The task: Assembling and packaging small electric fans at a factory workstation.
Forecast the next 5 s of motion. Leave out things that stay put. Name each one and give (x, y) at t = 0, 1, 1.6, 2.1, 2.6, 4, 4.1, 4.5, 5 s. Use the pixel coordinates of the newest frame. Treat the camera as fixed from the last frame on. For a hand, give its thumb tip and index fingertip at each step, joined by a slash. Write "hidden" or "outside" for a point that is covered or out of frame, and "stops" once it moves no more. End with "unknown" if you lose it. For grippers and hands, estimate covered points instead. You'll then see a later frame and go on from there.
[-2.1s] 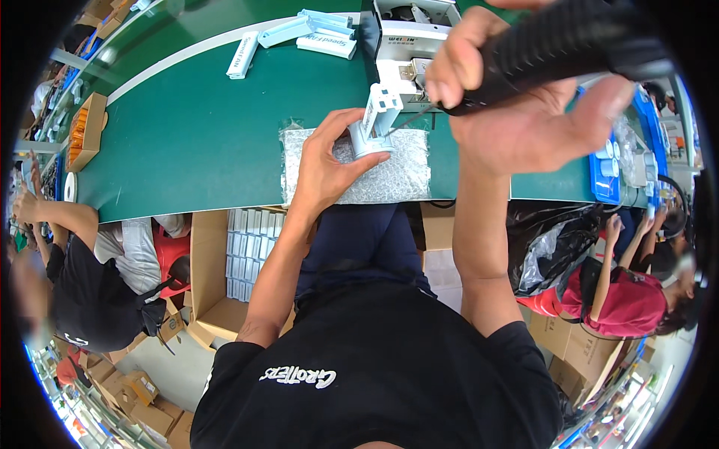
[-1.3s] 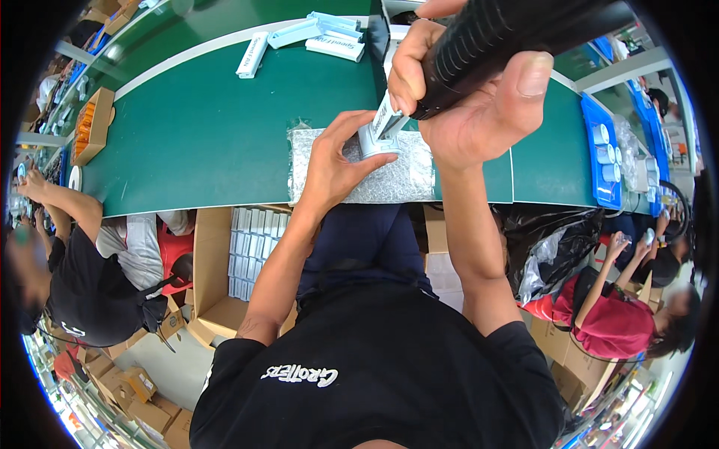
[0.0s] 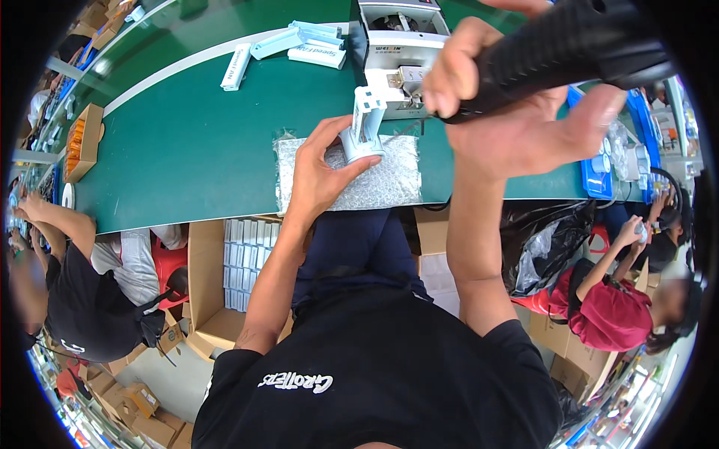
black electric screwdriver: (550, 54) (465, 32) (457, 25) (508, 2) outside stops
light blue handheld fan: (364, 126) (363, 126) (362, 124) (171, 102) (182, 69) stops
light blue fan handle cover: (236, 67) (236, 67) (236, 67) (236, 67) (236, 67) (233, 123) (249, 106) (221, 124) (233, 60)
blue plastic tray: (595, 159) (595, 159) (595, 159) (595, 159) (595, 159) (482, 13) outside outside outside
left hand: (376, 161)/(356, 120) (377, 160)/(355, 121) (375, 159)/(358, 118) (175, 94)/(189, 93) (210, 80)/(207, 78) (231, 175)/(223, 174) (244, 161)/(236, 160) (228, 167)/(222, 164) (218, 47)/(238, 40)
right hand: (625, 105)/outside (530, 3)/outside (503, 67)/(385, 10) (442, 88)/(461, 55) (524, 158)/(515, 153) (451, 31)/(454, 27) (469, 28)/(472, 27) (438, 47)/(446, 36) (476, 46)/(469, 44)

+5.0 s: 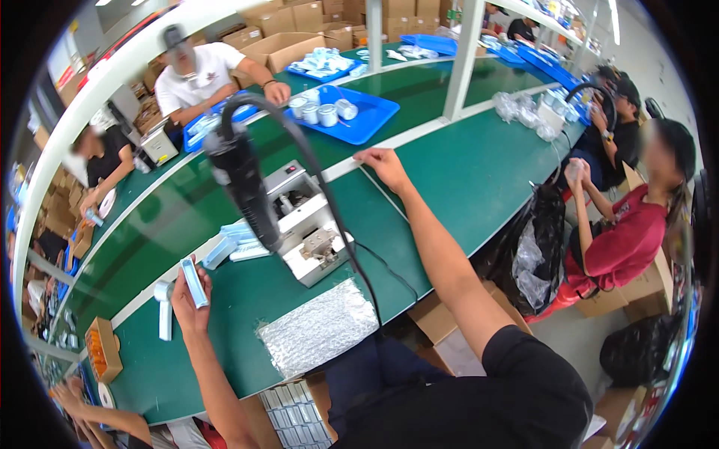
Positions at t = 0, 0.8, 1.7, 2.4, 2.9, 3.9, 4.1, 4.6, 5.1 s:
light blue fan handle cover: (194, 283) (213, 291) (239, 290) stops
left hand: (180, 269)/(191, 257) (204, 275)/(218, 269) (248, 293)/(241, 272) stops
right hand: (360, 156)/(355, 157) (365, 151)/(379, 131) (359, 170)/(361, 156) (363, 172)/(364, 158) (361, 171)/(362, 156) stops

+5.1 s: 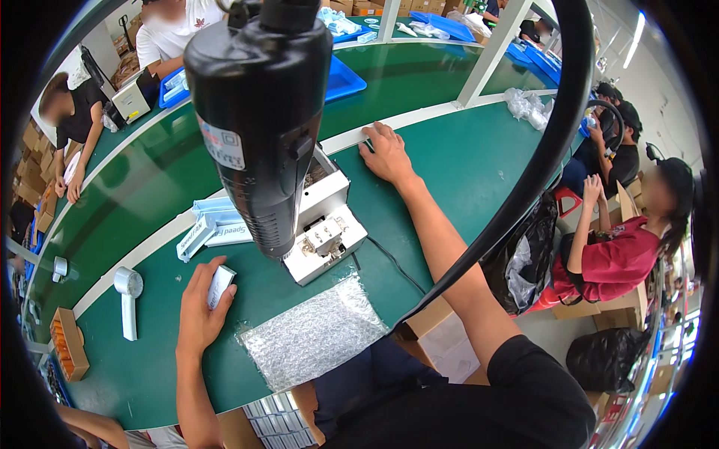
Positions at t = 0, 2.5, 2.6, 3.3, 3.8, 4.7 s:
light blue fan handle cover: (220, 285) (220, 286) (220, 286) (220, 284) (218, 284) (191, 274)
blue plastic tray: (339, 80) (339, 80) (339, 80) (333, 85) (325, 90) (367, 137)
left hand: (233, 290)/(224, 261) (233, 291)/(224, 261) (233, 291)/(225, 261) (234, 288)/(225, 262) (233, 287)/(224, 261) (186, 260)/(195, 237)

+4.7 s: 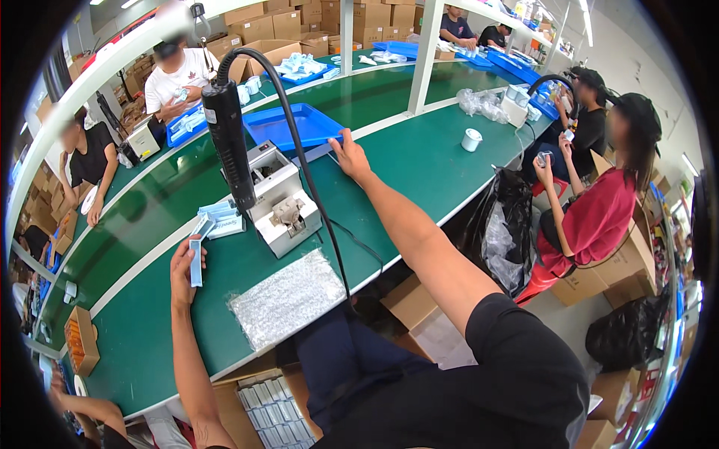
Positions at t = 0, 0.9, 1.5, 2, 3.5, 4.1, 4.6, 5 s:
light blue fan handle cover: (197, 262) (193, 269) (162, 261) (148, 238) (157, 244) (159, 239) stops
blue plastic tray: (292, 127) (349, 176) (352, 154) (357, 149) (367, 105) (372, 105) (373, 106) (384, 108)
left hand: (194, 248)/(201, 234) (179, 256)/(189, 254) (144, 259)/(159, 250) (137, 231)/(156, 233) (150, 232)/(157, 237) stops
right hand: (331, 138)/(342, 135) (383, 171)/(402, 155) (397, 145)/(409, 137) (411, 126)/(408, 123) (433, 106)/(417, 104) (430, 103)/(420, 101) stops

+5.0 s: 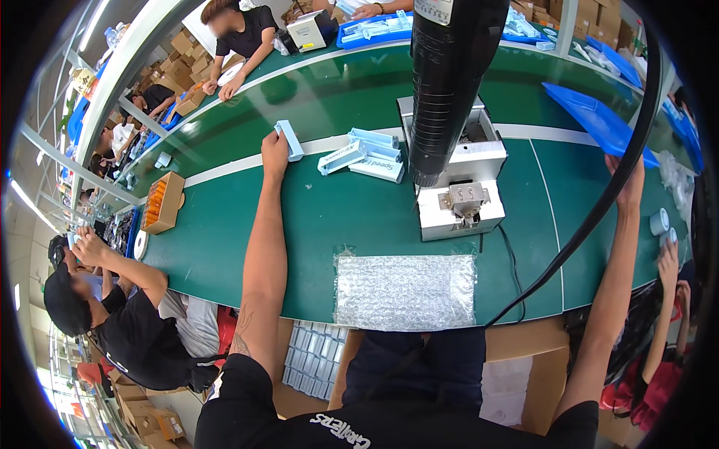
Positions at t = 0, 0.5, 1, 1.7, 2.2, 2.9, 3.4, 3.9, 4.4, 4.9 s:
light blue fan handle cover: (290, 140) (279, 144) (248, 149) (284, 134) (276, 139) (282, 138) (280, 140) (289, 136) stops
blue plastic tray: (598, 123) (586, 103) (591, 87) (626, 184) (640, 219) (641, 222) (638, 209) stops
left hand: (280, 129)/(290, 134) (275, 131)/(284, 137) (240, 140)/(246, 140) (277, 125)/(283, 128) (273, 127)/(280, 129) (274, 128)/(282, 130) (275, 128)/(284, 130) (280, 126)/(287, 128) (279, 128)/(283, 131) (283, 129)/(287, 134)
right hand: (632, 146)/(622, 139) (626, 143)/(618, 135) (589, 131)/(591, 117) (644, 238)/(642, 224) (653, 265)/(653, 255) (651, 267)/(652, 261) (668, 252)/(654, 249) (678, 254)/(659, 244) (659, 251)/(656, 255) (662, 253)/(661, 257)

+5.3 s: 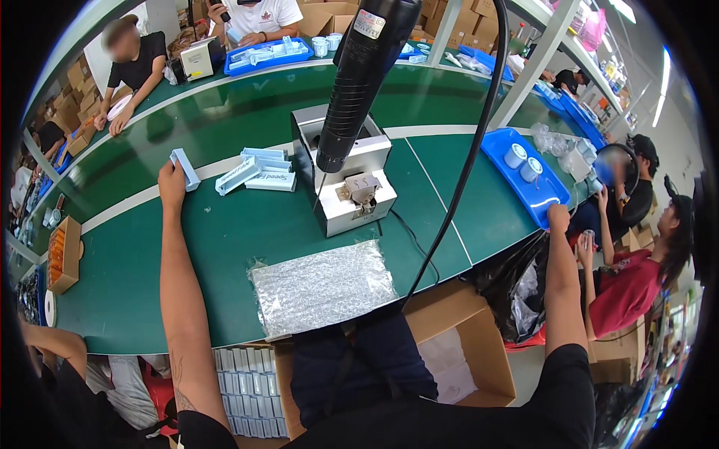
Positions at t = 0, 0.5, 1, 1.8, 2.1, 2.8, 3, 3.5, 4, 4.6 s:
light blue fan handle cover: (185, 169) (188, 167) (188, 169) (191, 167) (185, 169) (192, 164) (188, 163) (191, 167) (198, 168) (201, 164)
blue plastic tray: (525, 176) (529, 178) (528, 177) (529, 179) (516, 189) (493, 194) (493, 194) (493, 194) (517, 186) (588, 8)
light blue cylindrical fan head: (516, 156) (516, 156) (516, 156) (516, 156) (516, 156) (491, 166) (486, 152) (433, 179) stops
light blue cylindrical fan head: (531, 169) (531, 169) (531, 169) (531, 169) (531, 169) (506, 181) (499, 157) (452, 204) stops
right hand: (556, 206)/(556, 210) (560, 207)/(561, 211) (559, 207)/(558, 211) (559, 207)/(561, 212) (550, 218)/(548, 223) (481, 169)/(494, 147) (478, 160)/(494, 135) (482, 184)/(505, 161) (559, 226)/(553, 230) (639, 93)/(629, 89)

